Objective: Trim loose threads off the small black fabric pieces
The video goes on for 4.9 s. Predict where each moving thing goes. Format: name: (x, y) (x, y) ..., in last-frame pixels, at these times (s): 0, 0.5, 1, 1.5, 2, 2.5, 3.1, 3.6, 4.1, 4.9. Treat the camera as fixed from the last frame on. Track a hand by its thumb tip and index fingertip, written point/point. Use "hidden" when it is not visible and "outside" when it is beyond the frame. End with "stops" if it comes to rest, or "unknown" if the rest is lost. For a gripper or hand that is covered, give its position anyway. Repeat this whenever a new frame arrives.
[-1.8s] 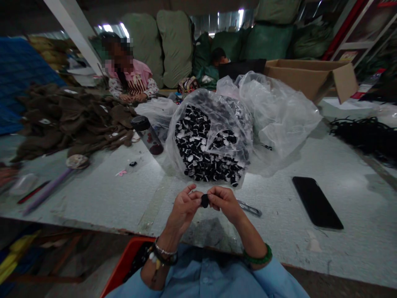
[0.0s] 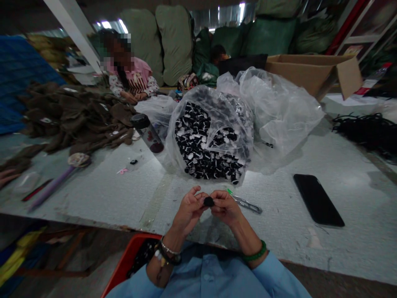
small black fabric piece: (208, 201) (207, 200) (209, 205) (210, 203) (207, 207) (212, 208) (214, 208) (215, 204) (214, 203) (170, 237)
left hand: (206, 199)/(201, 188) (205, 196)/(200, 189) (206, 204)/(202, 197) (206, 201)/(202, 190) (206, 202)/(202, 191) (209, 198)/(203, 190) (210, 200)/(204, 192) (212, 203)/(205, 190) (210, 202)/(207, 193) (168, 235)/(166, 221)
right hand: (214, 201)/(213, 201) (212, 198)/(211, 199) (215, 199)/(214, 205) (215, 195)/(215, 200) (213, 206)/(212, 207) (218, 208)/(216, 209) (220, 205)/(219, 210) (221, 202)/(221, 207) (220, 204)/(218, 206) (214, 209)/(211, 212)

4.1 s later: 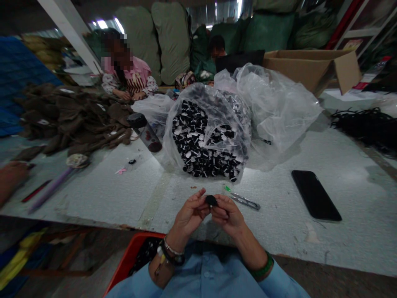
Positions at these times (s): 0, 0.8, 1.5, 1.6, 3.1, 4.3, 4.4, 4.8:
small black fabric piece: (211, 200) (167, 234) hidden hidden hidden hidden hidden hidden
small black fabric piece: hidden hidden hidden hidden (189, 221) (198, 230) (194, 234) (197, 248)
left hand: (207, 199)/(205, 190) (165, 232)/(163, 219) (200, 176)/(203, 172) (201, 177)/(204, 173) (189, 217)/(189, 206) (203, 230)/(196, 209) (200, 231)/(195, 212) (198, 240)/(194, 226)
right hand: (217, 201)/(215, 203) (211, 206)/(208, 209) (213, 203)/(211, 209) (215, 201)/(213, 206) (201, 223)/(199, 215) (209, 227)/(204, 228) (206, 230)/(202, 233) (211, 237)/(208, 240)

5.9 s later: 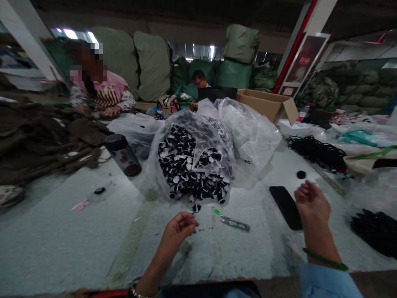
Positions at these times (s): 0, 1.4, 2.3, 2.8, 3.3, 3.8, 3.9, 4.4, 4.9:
small black fabric piece: (301, 175) (319, 180) stops
small black fabric piece: hidden (194, 211) (192, 223) (190, 224) (190, 225) (188, 225) (188, 222) (187, 220) (188, 218)
left hand: (193, 226)/(193, 219) (191, 217)/(192, 211) (192, 228)/(189, 220) (191, 230)/(186, 219) (187, 225)/(179, 211) (186, 221)/(184, 212) (185, 221)/(182, 212) (185, 222)/(184, 216) (190, 220)/(186, 206)
right hand: (305, 182)/(303, 187) (196, 213)/(195, 212) (197, 228)/(197, 231) (196, 227)/(195, 235) (196, 224)/(195, 229) (193, 219)/(192, 227) (196, 214)/(195, 222) (192, 222)/(192, 226) (194, 219)/(195, 223)

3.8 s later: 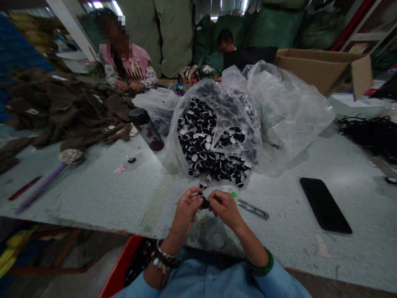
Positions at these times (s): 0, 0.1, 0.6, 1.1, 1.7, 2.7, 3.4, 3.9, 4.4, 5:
small black fabric piece: (205, 203) (205, 200) (204, 198) (206, 196) (208, 193) (207, 196) (209, 200) (209, 197) (212, 202) (210, 201)
left hand: (204, 199)/(201, 190) (202, 198)/(200, 190) (203, 200)/(201, 194) (207, 199)/(203, 185) (211, 195)/(209, 189) (206, 191)/(202, 185) (206, 195)/(204, 184) (207, 198)/(201, 191) (209, 205)/(204, 199) (208, 200)/(203, 195)
right hand: (211, 198)/(209, 205) (214, 194)/(212, 201) (209, 200)/(209, 204) (211, 198)/(212, 202) (214, 199)/(213, 197) (212, 194)/(210, 198) (212, 193)/(212, 199) (212, 201)/(211, 206) (212, 204)/(210, 201) (213, 199)/(213, 202)

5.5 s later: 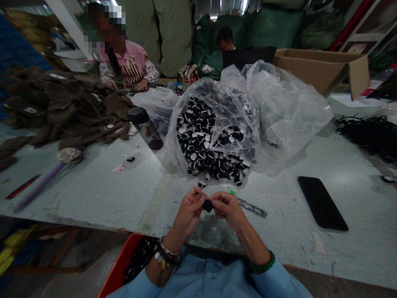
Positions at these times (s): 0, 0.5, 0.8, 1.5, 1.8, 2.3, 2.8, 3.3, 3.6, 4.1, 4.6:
small black fabric piece: (208, 205) (208, 207) (209, 214) (208, 205) (210, 206) (211, 216) hidden hidden hidden hidden hidden
small black fabric piece: (202, 185) (202, 185) (202, 185) (202, 185) (202, 185) (202, 185) (202, 185) (202, 185) (205, 186) (204, 196) (207, 205)
metal thread snips: (252, 208) (252, 208) (252, 208) (252, 208) (252, 208) (252, 208) (252, 208) (252, 208) (243, 206) (230, 210) (220, 210)
left hand: (205, 197)/(202, 193) (206, 206)/(202, 192) (206, 212)/(205, 195) (206, 200)/(203, 193) (204, 209)/(203, 194) (206, 218)/(202, 204) (156, 253)/(153, 241) (181, 212)/(181, 207) (208, 188)/(206, 184) (208, 199)/(205, 195) (209, 209)/(207, 202)
right hand: (213, 202)/(211, 203) (213, 204)/(215, 207) (215, 211)/(214, 210) (215, 205)/(215, 207) (215, 206)/(216, 208) (216, 213)/(215, 218) (204, 223)/(202, 225) (250, 208)/(250, 200) (253, 209)/(247, 206) (232, 206)/(226, 209) (220, 216)/(216, 210)

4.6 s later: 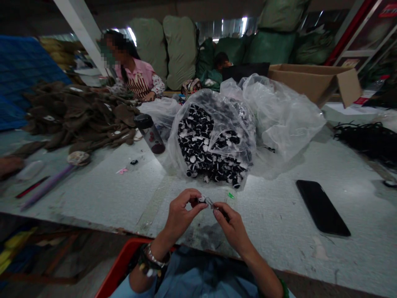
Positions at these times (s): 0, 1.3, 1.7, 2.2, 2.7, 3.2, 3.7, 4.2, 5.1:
small black fabric piece: (202, 199) (207, 207) (209, 206) (210, 207) (206, 213) (201, 218) (201, 208) (198, 212) (200, 208)
metal thread snips: (215, 208) (221, 217) (222, 213) (220, 212) (215, 213) (218, 210) (216, 210) (210, 214) (213, 213)
left hand: (205, 205)/(203, 199) (204, 204)/(206, 209) (205, 206)/(207, 207) (207, 210)/(209, 205) (207, 213)/(207, 212) (199, 217)/(202, 217) (199, 207)/(201, 212) (200, 216)/(204, 208) (199, 210)/(198, 205)
right hand: (216, 213)/(212, 208) (210, 216)/(210, 213) (215, 211)/(213, 211) (213, 211)/(212, 210) (214, 214)/(210, 211) (209, 216)/(209, 216) (209, 210)/(209, 215) (206, 214)/(204, 217) (206, 210)/(204, 214)

